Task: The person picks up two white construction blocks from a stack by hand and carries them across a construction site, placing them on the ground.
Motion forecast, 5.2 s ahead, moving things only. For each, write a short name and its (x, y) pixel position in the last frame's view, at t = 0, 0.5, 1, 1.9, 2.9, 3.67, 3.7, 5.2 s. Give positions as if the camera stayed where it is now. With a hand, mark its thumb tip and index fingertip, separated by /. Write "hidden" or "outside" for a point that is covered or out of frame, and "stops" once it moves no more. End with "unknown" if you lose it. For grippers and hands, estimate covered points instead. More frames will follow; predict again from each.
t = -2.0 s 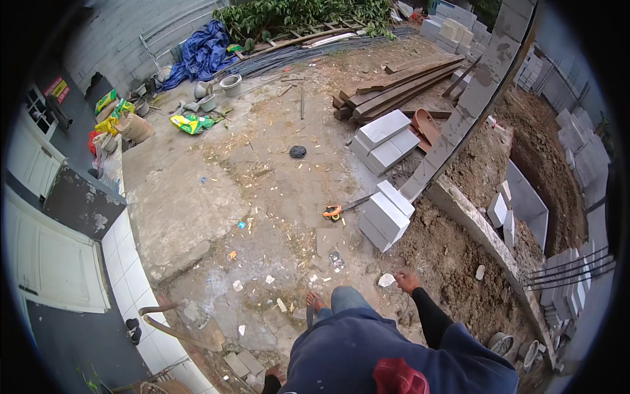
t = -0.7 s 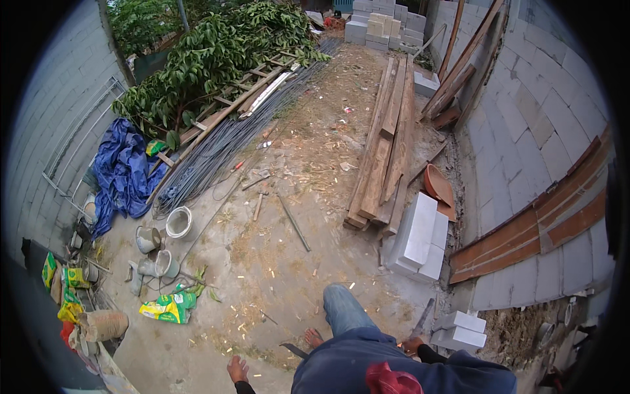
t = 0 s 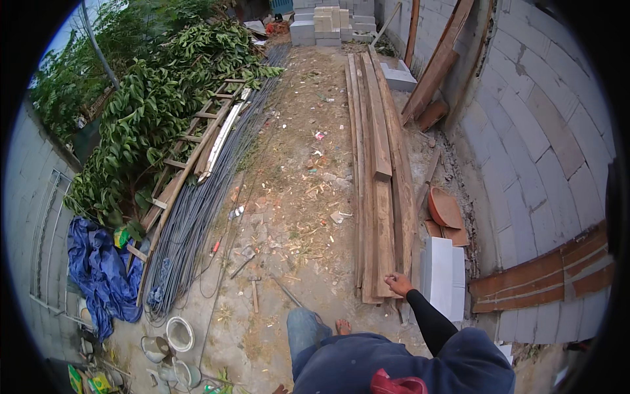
left hand: (287, 377)/(286, 378) (239, 239)/(240, 243) (248, 189)/(245, 196) (272, 75)/(271, 79) (276, 55)/(274, 59) (285, 64)/(284, 67) (285, 63)/(284, 66) (283, 37)/(282, 42)
right hand: (386, 279)/(387, 278) (373, 288)/(375, 285) (347, 176)/(347, 179) (335, 126)/(337, 131) (323, 82)/(325, 85) (320, 35)/(322, 37) (320, 35)/(322, 38) (316, 32)/(317, 34)

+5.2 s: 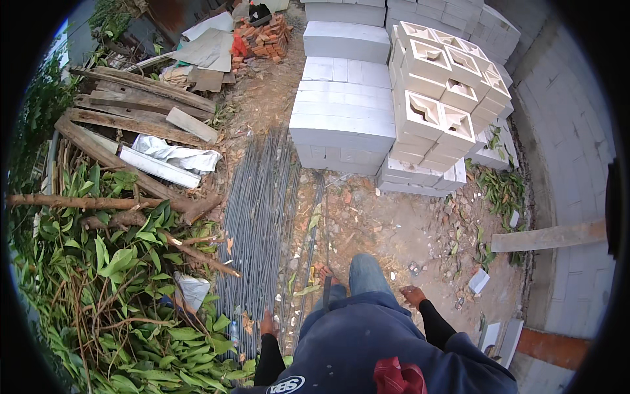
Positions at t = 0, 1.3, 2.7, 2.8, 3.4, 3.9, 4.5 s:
white rectangular construction block: (342, 135) (342, 136) (343, 176) (338, 191) (278, 245) (251, 223) (259, 223)
white rectangular construction block: (343, 116) (343, 116) (344, 114) (344, 117) (350, 112) (349, 119) (327, 128)
left hand: (266, 310)/(268, 313) (293, 122)/(293, 133) (297, 115)/(298, 121) (297, 119)/(297, 126) (331, 124)/(333, 107) (339, 131)/(343, 114) (307, 132)/(318, 119)
right hand: (402, 291)/(403, 291) (327, 152)/(327, 161) (328, 171)/(350, 186) (321, 189)/(346, 201) (244, 249)/(263, 277) (207, 212)/(204, 238) (228, 203)/(217, 224)

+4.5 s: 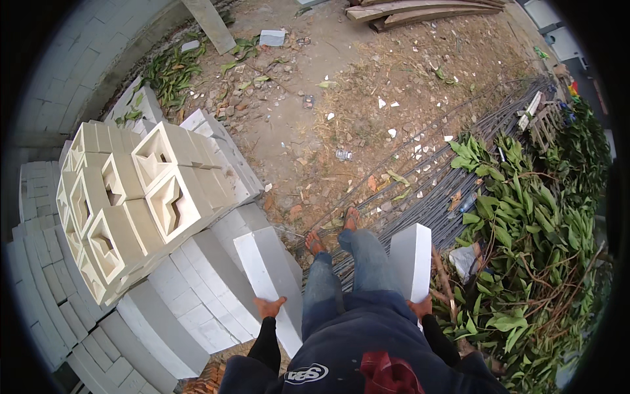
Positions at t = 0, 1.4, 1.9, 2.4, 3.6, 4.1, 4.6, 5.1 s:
white rectangular construction block: (411, 268) (469, 135) (477, 111) (516, 81) (534, 56) (533, 55) (538, 44) (536, 36)
white rectangular construction block: (271, 287) (384, 48) (423, 26) (458, 25) (499, 17) (507, 16) (516, 14) (515, 9)
left hand: (284, 298)/(260, 298) (394, 56)/(377, 42) (437, 31)/(423, 18) (469, 28)/(453, 16) (507, 21)/(500, 13) (514, 19)/(508, 13) (522, 18)/(516, 12) (519, 13)/(514, 8)
right hand: (407, 304)/(427, 295) (465, 141)/(477, 160) (478, 115)/(484, 130) (514, 78)/(524, 94) (535, 54)/(540, 64) (535, 55)/(538, 62) (540, 44)/(544, 51) (538, 37)/(541, 42)

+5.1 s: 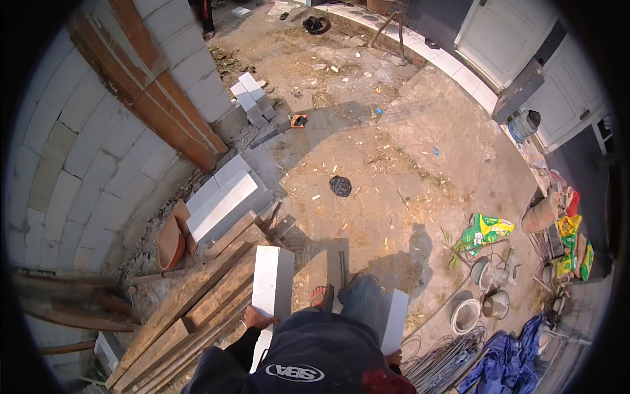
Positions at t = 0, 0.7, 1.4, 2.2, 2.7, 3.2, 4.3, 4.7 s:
white rectangular construction block: (393, 323) (425, 169) (392, 80) (328, 18) (291, 11) (265, 4) (211, 36) (212, 44)
white rectangular construction block: (272, 295) (314, 167) (308, 90) (271, 48) (241, 32) (224, 30) (205, 37) (203, 36)
left hand: (276, 321)/(252, 309) (329, 183)/(302, 188) (324, 93)/(304, 101) (283, 46)/(274, 52) (251, 27)/(243, 33) (233, 25)/(225, 31) (213, 25)/(207, 32) (208, 23)/(204, 32)
right hand: (376, 353)/(398, 353) (430, 199)/(448, 192) (403, 98)/(414, 95) (340, 24)/(349, 21) (298, 12)/(307, 11) (269, 5)/(276, 2) (212, 33)/(217, 33) (216, 41)/(219, 43)

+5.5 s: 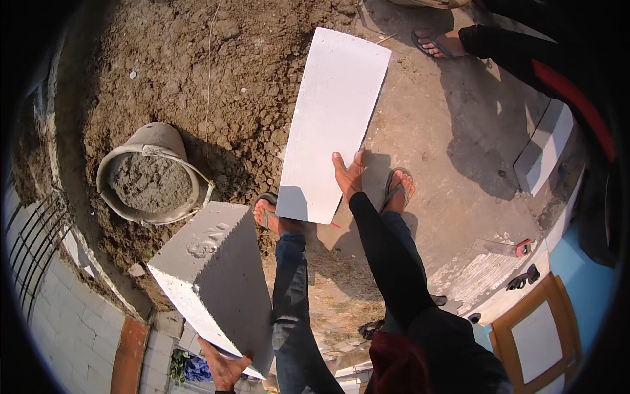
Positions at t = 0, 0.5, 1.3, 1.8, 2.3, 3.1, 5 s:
white rectangular construction block: (333, 124) (318, 125) stops
white rectangular construction block: (217, 288) (272, 245) (395, 171) (383, 143) (381, 137) (382, 129) (373, 152)
left hand: (254, 358)/(209, 328) (285, 339)/(232, 284) (395, 180)/(361, 160) (349, 234)/(329, 236) (317, 216)/(335, 214) (321, 209)/(324, 214) (316, 349)/(288, 324)
right hand: (336, 157)/(363, 150) (290, 233)/(301, 215) (419, 169)/(419, 176) (409, 145)/(414, 149) (411, 138)/(418, 139) (402, 62)/(414, 40) (421, 315)/(427, 295)

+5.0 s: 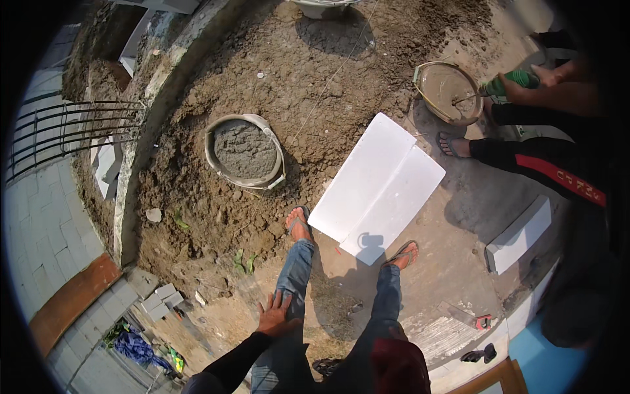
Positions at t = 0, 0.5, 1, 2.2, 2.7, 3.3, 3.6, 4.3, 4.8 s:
left hand: (302, 319)/(288, 293) (327, 367)/(300, 341) (322, 378)/(317, 364) (260, 391)/(267, 386) outside/(252, 389) (225, 393)/(231, 389) (228, 389)/(233, 387) (162, 366)/(166, 365) (170, 362)/(174, 361)
right hand: (388, 327)/(395, 319) (403, 352)/(421, 323) (399, 372)/(397, 366) (219, 356)/(236, 341) (193, 373)/(199, 359) (178, 350)/(178, 341) (156, 343)/(160, 340) (167, 348)/(170, 349) (126, 320)/(127, 320)

